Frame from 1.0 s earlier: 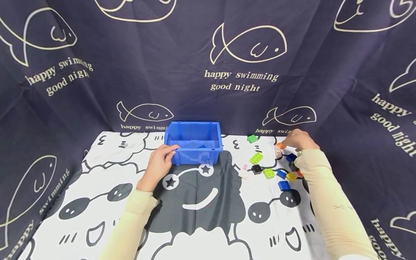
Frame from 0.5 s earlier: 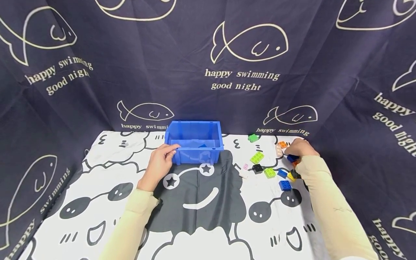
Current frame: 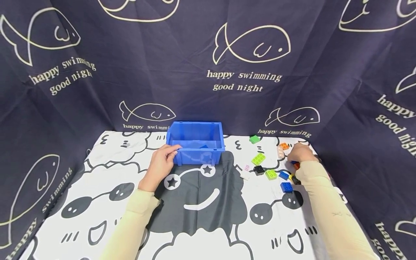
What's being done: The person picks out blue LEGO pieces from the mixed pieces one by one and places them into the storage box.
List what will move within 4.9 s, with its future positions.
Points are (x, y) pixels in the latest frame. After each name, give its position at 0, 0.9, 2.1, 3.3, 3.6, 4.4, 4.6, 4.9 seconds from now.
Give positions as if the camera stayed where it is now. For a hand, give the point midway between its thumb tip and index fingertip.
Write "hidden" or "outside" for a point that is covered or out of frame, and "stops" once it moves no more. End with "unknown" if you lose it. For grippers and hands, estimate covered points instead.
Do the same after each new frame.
dark blue LEGO brick: hidden hidden (267, 120) (210, 124) hidden hidden hidden hidden
right hand: (299, 159) (299, 155) (269, 123) (212, 127) (210, 133) (208, 139) stops

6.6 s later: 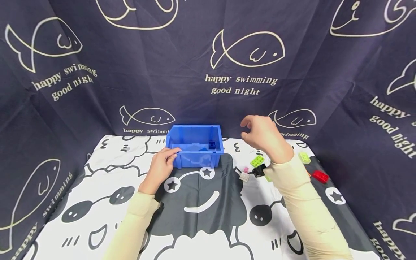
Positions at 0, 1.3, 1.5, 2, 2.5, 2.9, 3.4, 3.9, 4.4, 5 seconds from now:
square blue LEGO brick: (286, 188) (286, 188) (285, 187) (283, 185) (281, 183) (284, 173) (288, 157) (279, 142) (260, 130) (237, 122)
right hand: (249, 130) (289, 180) (287, 186) (288, 189) (288, 187) (291, 177) (292, 159) (281, 143) (262, 131) (240, 122)

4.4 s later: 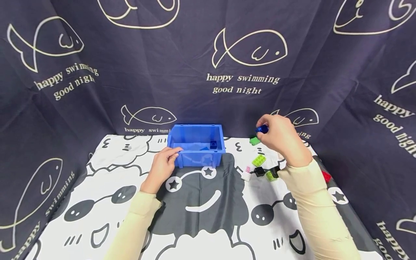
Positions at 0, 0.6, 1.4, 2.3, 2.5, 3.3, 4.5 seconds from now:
square blue LEGO brick: (262, 129) (239, 121) (212, 119) (206, 141) (204, 146) hidden hidden
right hand: (264, 130) (241, 121) (214, 121) (208, 136) (208, 137) (207, 135) (243, 128)

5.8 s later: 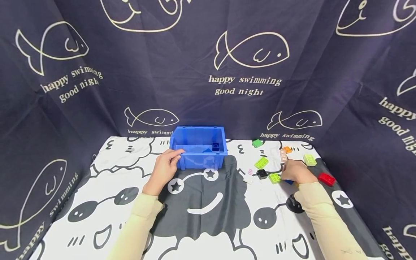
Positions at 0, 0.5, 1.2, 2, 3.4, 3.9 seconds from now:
small blue LEGO brick: (289, 181) (285, 167) (280, 147) (239, 122) hidden hidden
right hand: (291, 177) (290, 178) (284, 149) (243, 123) (212, 137) (213, 138)

